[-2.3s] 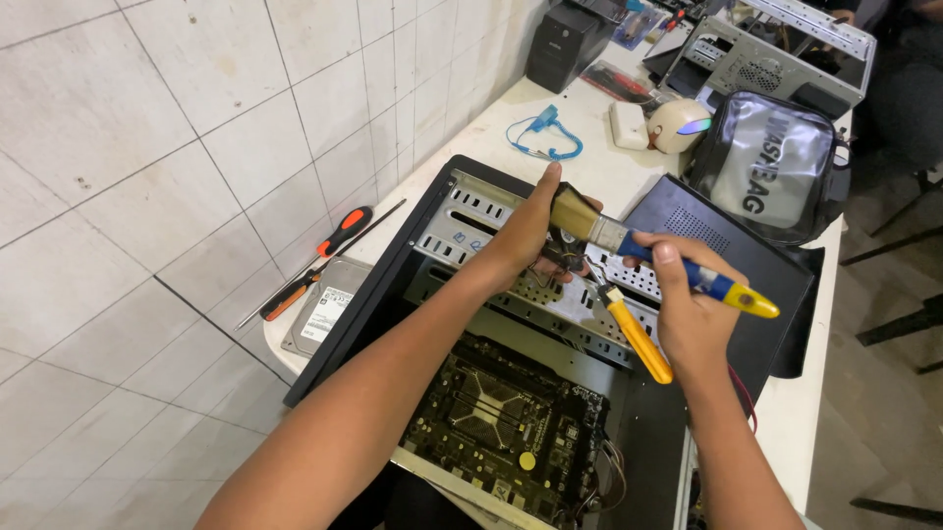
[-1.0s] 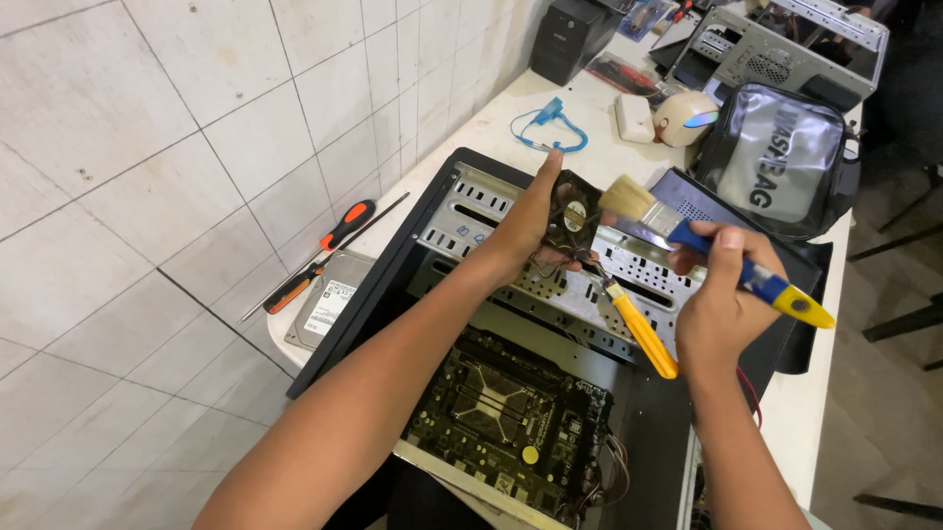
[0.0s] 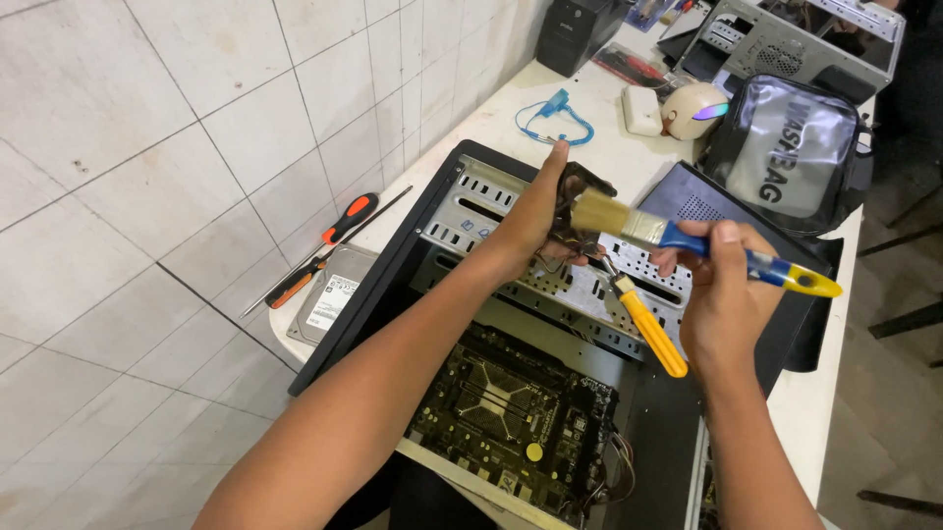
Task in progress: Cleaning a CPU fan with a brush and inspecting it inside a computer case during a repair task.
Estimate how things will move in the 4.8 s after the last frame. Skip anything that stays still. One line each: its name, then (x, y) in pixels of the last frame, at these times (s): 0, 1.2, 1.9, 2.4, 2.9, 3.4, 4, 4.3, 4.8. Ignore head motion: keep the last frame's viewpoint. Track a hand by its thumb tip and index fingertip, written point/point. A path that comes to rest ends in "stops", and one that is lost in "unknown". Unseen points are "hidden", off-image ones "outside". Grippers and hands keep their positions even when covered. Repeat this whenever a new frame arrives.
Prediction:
small black CPU fan: (581, 209) (577, 204) (575, 208) (575, 206) (576, 206) (559, 169) (561, 180) stops
paintbrush with blue and yellow handle: (700, 246) (688, 257) (671, 251) (678, 245) (692, 237) (723, 225) (691, 251) (688, 247) (705, 231)
left hand: (563, 145)/(609, 204) (554, 136)/(612, 203) (558, 139)/(603, 205) (553, 140)/(612, 197) (554, 135)/(614, 196) (557, 116)/(598, 146) (569, 133)/(552, 183) (575, 142)/(557, 195) (568, 133)/(539, 190)
right hand: (718, 224)/(681, 228) (694, 231)/(675, 243) (666, 246)/(653, 235) (672, 235)/(661, 226) (692, 219)/(679, 214) (745, 217)/(720, 211) (703, 234)/(678, 242) (692, 232)/(676, 230) (713, 236)/(708, 215)

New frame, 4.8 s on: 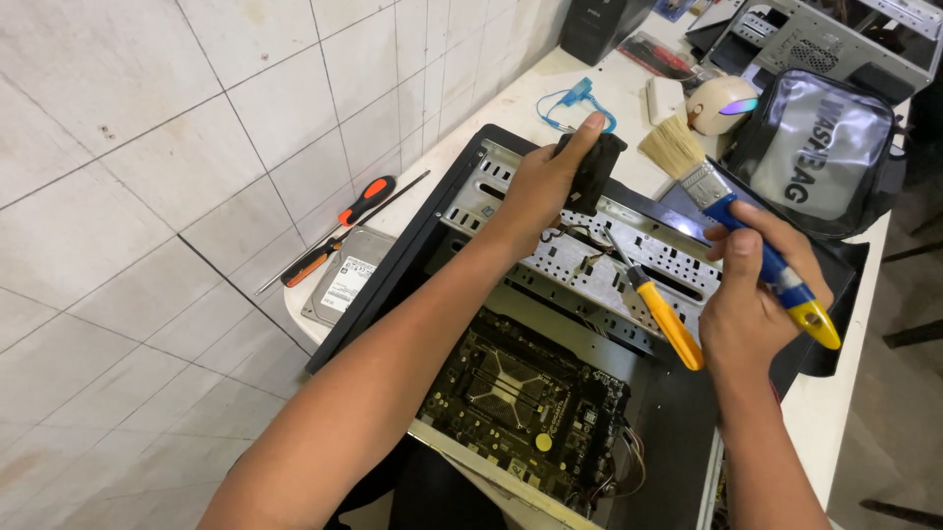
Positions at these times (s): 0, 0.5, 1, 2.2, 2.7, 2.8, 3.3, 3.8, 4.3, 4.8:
paintbrush with blue and yellow handle: (737, 225) (715, 239) (715, 221) (693, 224) (656, 237) (685, 244) (695, 216) (659, 226) (680, 231) (680, 235)
left hand: (601, 118)/(565, 176) (596, 121)/(567, 176) (562, 138)/(572, 161) (573, 98)/(590, 137) (563, 107)/(608, 115) (561, 109)/(610, 117) (565, 106)/(617, 120) (545, 92)/(628, 129) (541, 91)/(636, 135) (538, 89)/(628, 131)
right hand: (746, 231)/(740, 209) (729, 228)/(706, 218) (742, 233)/(706, 204) (707, 233)/(683, 204) (664, 249)/(643, 230) (696, 242)/(671, 234) (698, 234)/(691, 203) (667, 249)/(656, 213) (699, 240)/(673, 224) (698, 243)/(670, 230)

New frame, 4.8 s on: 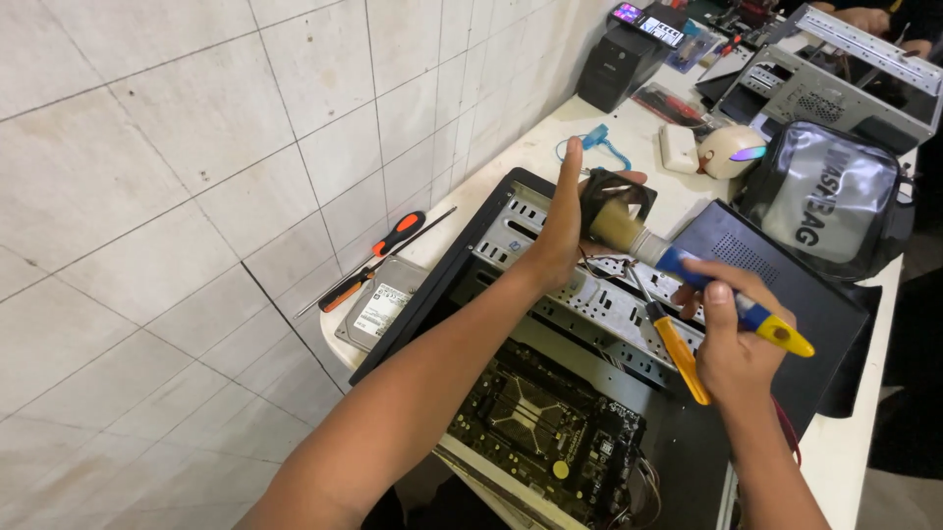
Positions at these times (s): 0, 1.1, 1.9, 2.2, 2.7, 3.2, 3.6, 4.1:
paintbrush with blue and yellow handle: (695, 275) (728, 270) (725, 273) (724, 279) (708, 284) (708, 284) (732, 264) (746, 266)
left hand: (568, 145)/(647, 181) (578, 147)/(652, 183) (598, 160)/(649, 182) stops
right hand: (713, 284)/(686, 270) (746, 287)/(731, 265) (744, 279)/(723, 264) (741, 280)/(712, 270) (725, 284)/(697, 278) (727, 282)/(704, 279) (749, 280)/(735, 261) (770, 268)/(750, 257)

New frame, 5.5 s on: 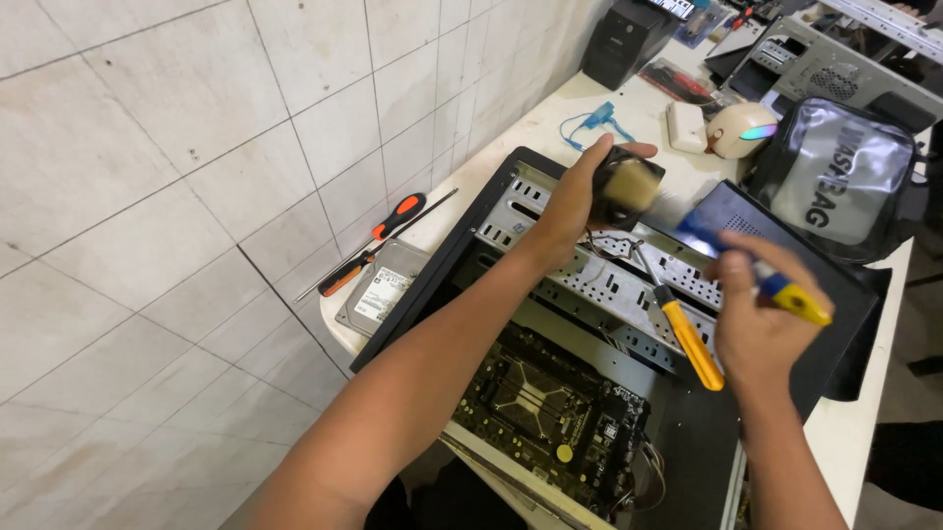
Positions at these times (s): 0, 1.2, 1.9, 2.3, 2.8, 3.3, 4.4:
paintbrush with blue and yellow handle: (722, 244) (746, 243) (691, 260) (744, 234) (693, 244) (680, 257) (748, 233)
left hand: (608, 139)/(656, 155) (585, 118)/(659, 155) (583, 115)/(654, 160) (584, 122)/(658, 157) (576, 120)/(654, 166) (569, 112)/(653, 158) (597, 120)/(645, 140)
right hand: (732, 257)/(728, 243) (770, 252)/(754, 247) (706, 266)/(692, 260) (751, 248)/(753, 234) (705, 262)/(697, 246) (692, 272)/(681, 257) (770, 250)/(766, 234)

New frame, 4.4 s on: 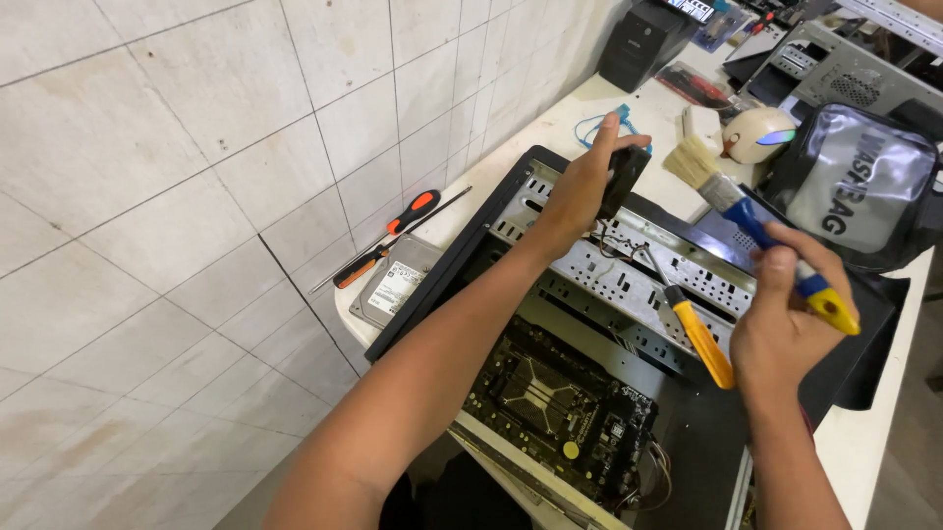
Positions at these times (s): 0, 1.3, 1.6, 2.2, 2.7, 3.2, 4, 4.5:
small black CPU fan: (620, 181) (615, 164) (614, 167) (623, 176) (628, 176) (626, 174) (633, 184) (689, 226)
paintbrush with blue and yellow handle: (759, 231) (763, 238) (764, 240) (751, 240) (762, 245) (728, 247) (836, 287) (749, 271)
left hand: (610, 118)/(657, 138) (622, 144)/(602, 119) (631, 149)/(634, 146) (636, 151)/(657, 132) (638, 153)/(661, 139) (632, 153)/(656, 136) (650, 159)/(671, 145) (708, 210)/(732, 197)
right hand: (781, 249)/(777, 233) (790, 241)/(774, 235) (793, 254)/(777, 242) (774, 252)/(761, 240) (785, 256)/(772, 242) (743, 249)/(734, 245) (905, 307)/(854, 288) (710, 254)/(723, 285)

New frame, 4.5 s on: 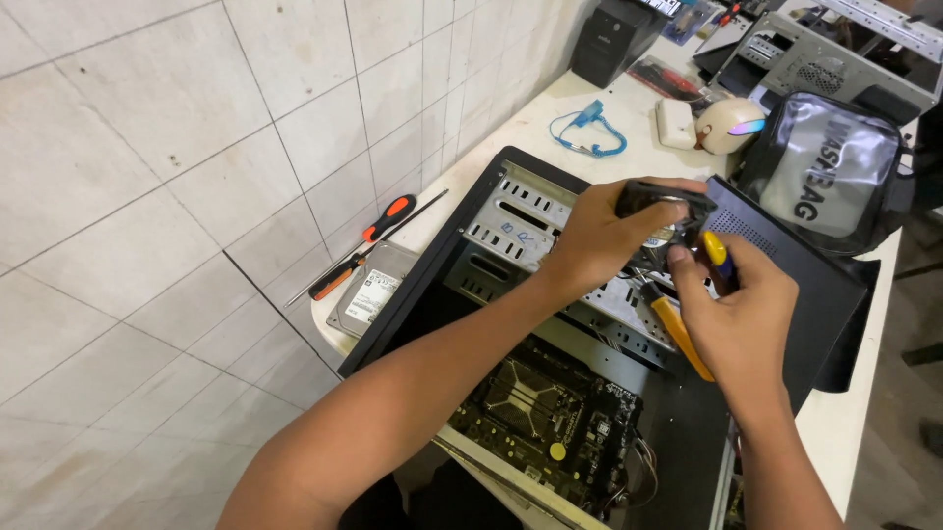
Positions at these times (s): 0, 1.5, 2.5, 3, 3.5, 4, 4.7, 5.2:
small black CPU fan: (662, 225) (673, 235) (661, 231) (661, 233) (661, 235) (664, 236) (664, 239) (635, 205)
paintbrush with blue and yellow handle: (722, 268) (712, 271) (704, 274) (728, 272) (724, 269) (725, 269) (715, 266) (816, 307)
left hand: (678, 209)/(702, 195) (686, 220)/(711, 204) (660, 182)/(698, 178) (655, 188)/(702, 198) (657, 191)/(699, 199) (663, 191)/(702, 204) (668, 193)/(703, 206) (635, 159)/(651, 170)
right hand: (684, 252)/(698, 282) (686, 259)/(691, 265) (671, 255)/(687, 240) (694, 252)/(695, 243) (686, 249)/(693, 244) (692, 252)/(696, 243) (688, 264)/(698, 245) outside/(847, 258)

